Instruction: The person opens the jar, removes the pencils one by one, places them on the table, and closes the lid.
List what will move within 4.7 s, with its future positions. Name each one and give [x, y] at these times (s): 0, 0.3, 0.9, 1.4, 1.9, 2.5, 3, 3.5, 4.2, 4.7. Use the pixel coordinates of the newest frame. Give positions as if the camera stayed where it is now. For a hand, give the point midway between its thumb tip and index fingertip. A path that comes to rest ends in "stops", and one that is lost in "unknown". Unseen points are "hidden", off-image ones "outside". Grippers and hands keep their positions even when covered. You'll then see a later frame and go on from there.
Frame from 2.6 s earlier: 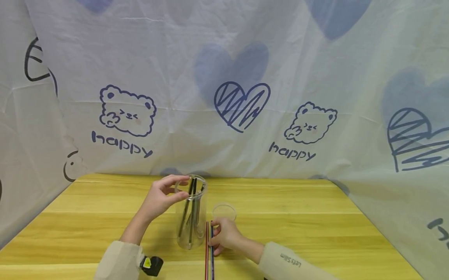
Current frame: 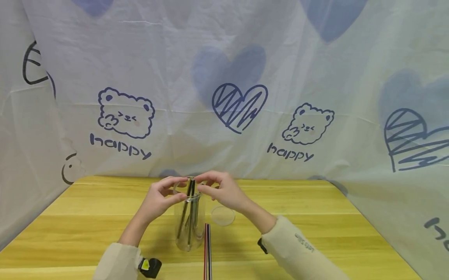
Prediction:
blue and black striped pencil: [198, 212] [198, 212] [198, 212] [196, 213] [195, 211] [197, 197] [204, 177] [213, 161] [228, 152] [224, 176]
right hand: [196, 182] [191, 188] [192, 195] [194, 193] [195, 191] [202, 169] [208, 150] [220, 137] [231, 136] [227, 155]

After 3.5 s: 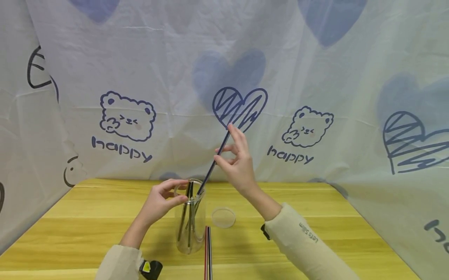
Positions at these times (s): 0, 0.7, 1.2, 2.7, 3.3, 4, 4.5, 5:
blue and black striped pencil: [214, 163] [228, 154] [225, 178] [217, 244] [217, 251] [215, 254] stops
right hand: [221, 140] [232, 139] [228, 157] [215, 215] [213, 227] [211, 234] [210, 237] [211, 228]

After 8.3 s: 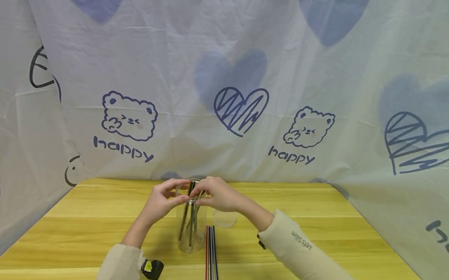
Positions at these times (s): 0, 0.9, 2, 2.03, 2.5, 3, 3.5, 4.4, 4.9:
teal pencil: hidden [195, 221] [194, 214] [194, 213] [200, 200] [212, 172] [221, 161] [227, 178] [224, 197]
right hand: [193, 198] [195, 192] [192, 185] [193, 184] [202, 167] [218, 147] [227, 141] [230, 155] [226, 170]

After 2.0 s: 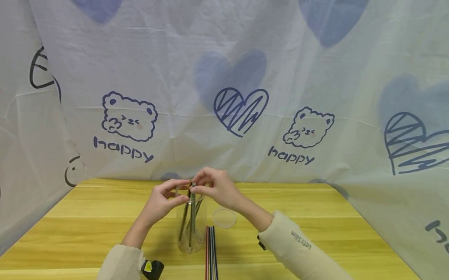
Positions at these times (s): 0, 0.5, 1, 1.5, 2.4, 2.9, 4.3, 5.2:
teal pencil: [194, 213] [199, 202] [211, 174] [220, 163] [225, 180] [223, 199] [221, 249] [219, 256]
right hand: [193, 185] [202, 168] [218, 147] [227, 141] [230, 155] [226, 171] [218, 220] [216, 230]

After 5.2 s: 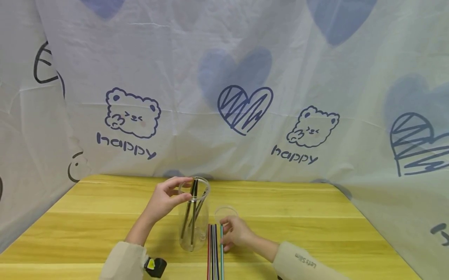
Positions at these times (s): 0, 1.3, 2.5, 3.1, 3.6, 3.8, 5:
right hand: [219, 228] [218, 230] [219, 186] [209, 180] [205, 185] [202, 187] [203, 189]

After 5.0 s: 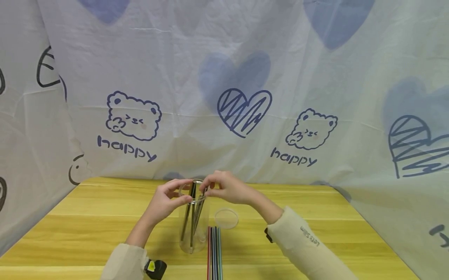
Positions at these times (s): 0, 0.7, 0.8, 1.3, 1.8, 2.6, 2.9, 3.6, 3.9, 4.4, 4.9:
dark blue pencil with white eraser: [199, 212] [202, 201] [203, 195] [212, 171] [220, 163] [235, 160] [237, 172] [232, 208] [231, 219] [229, 236] [228, 250]
right hand: [202, 191] [207, 170] [208, 166] [217, 149] [229, 143] [245, 147] [245, 153] [233, 182] [230, 192] [226, 208] [224, 225]

